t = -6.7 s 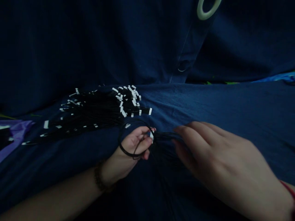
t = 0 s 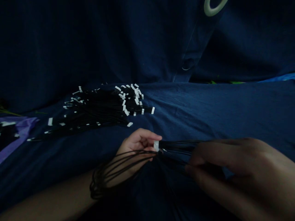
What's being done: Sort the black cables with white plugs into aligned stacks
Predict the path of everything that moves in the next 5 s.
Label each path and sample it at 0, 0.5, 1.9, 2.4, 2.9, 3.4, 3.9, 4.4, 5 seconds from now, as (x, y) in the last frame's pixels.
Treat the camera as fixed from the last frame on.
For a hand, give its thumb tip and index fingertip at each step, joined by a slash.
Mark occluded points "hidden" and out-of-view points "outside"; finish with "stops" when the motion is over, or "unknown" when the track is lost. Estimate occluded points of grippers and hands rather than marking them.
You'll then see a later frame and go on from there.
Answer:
looped black cable bundle with white plug: (159, 147) (160, 153) (165, 152) (154, 135) (153, 134) (151, 132) (152, 132) (153, 132) (157, 147)
right hand: (197, 168)/(191, 178) (198, 170)/(193, 178) (180, 162)/(180, 173) unknown

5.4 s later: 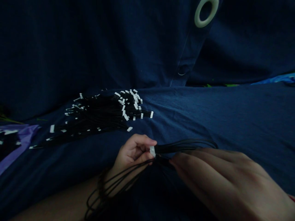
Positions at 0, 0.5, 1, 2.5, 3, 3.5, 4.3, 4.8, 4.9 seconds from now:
looped black cable bundle with white plug: (155, 151) (157, 153) (153, 138) (151, 137) (154, 143) (158, 153) stops
left hand: (154, 153)/(153, 143) (155, 156)/(157, 146) (154, 140)/(153, 132) (152, 136)/(149, 130) (155, 149)/(153, 136) (155, 154)/(158, 147) stops
right hand: (184, 169)/(175, 175) (197, 173)/(172, 168) (189, 150)/(183, 153) (208, 99)/(194, 107) (181, 152)/(177, 156) (179, 168)/(170, 175) (187, 163)/(175, 167) (188, 163)/(175, 173) (188, 163)/(176, 174)

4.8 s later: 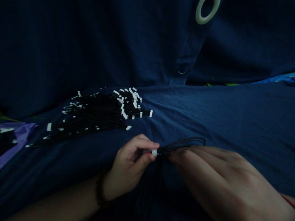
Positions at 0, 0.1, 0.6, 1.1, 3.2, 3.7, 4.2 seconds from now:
looped black cable bundle with white plug: (157, 152) (157, 152) (157, 151) (157, 151) (149, 134) (154, 143) (157, 161)
left hand: (153, 154)/(159, 147) (153, 153)/(159, 147) (153, 154)/(160, 147) (154, 153)/(155, 143) (149, 133)/(146, 128) (154, 149)/(152, 136) (154, 165)/(156, 155)
right hand: (188, 163)/(174, 173) (187, 163)/(175, 174) (191, 164)/(175, 176) (188, 164)/(178, 180) (201, 175)/(194, 189) (246, 157)/(208, 142) unknown

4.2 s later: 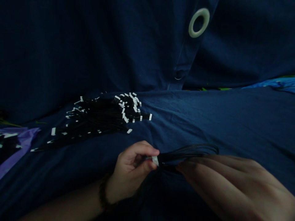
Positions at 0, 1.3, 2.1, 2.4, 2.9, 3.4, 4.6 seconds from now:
looped black cable bundle with white plug: (158, 160) (160, 164) (147, 135) (145, 134) (156, 154) (160, 162) (161, 162)
left hand: (155, 164)/(157, 155) (156, 167)/(158, 158) (148, 135)/(143, 127) (146, 135)/(143, 127) (152, 154)/(157, 148) (156, 165)/(162, 157) (156, 167)/(162, 158)

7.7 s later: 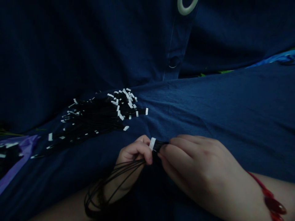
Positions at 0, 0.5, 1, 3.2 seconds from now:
looped black cable bundle with white plug: (154, 146) (154, 146) (154, 144) (183, 117)
right hand: (164, 158)/(169, 169) (165, 157)/(171, 172) (167, 155)/(169, 168) (190, 102)/(181, 103)

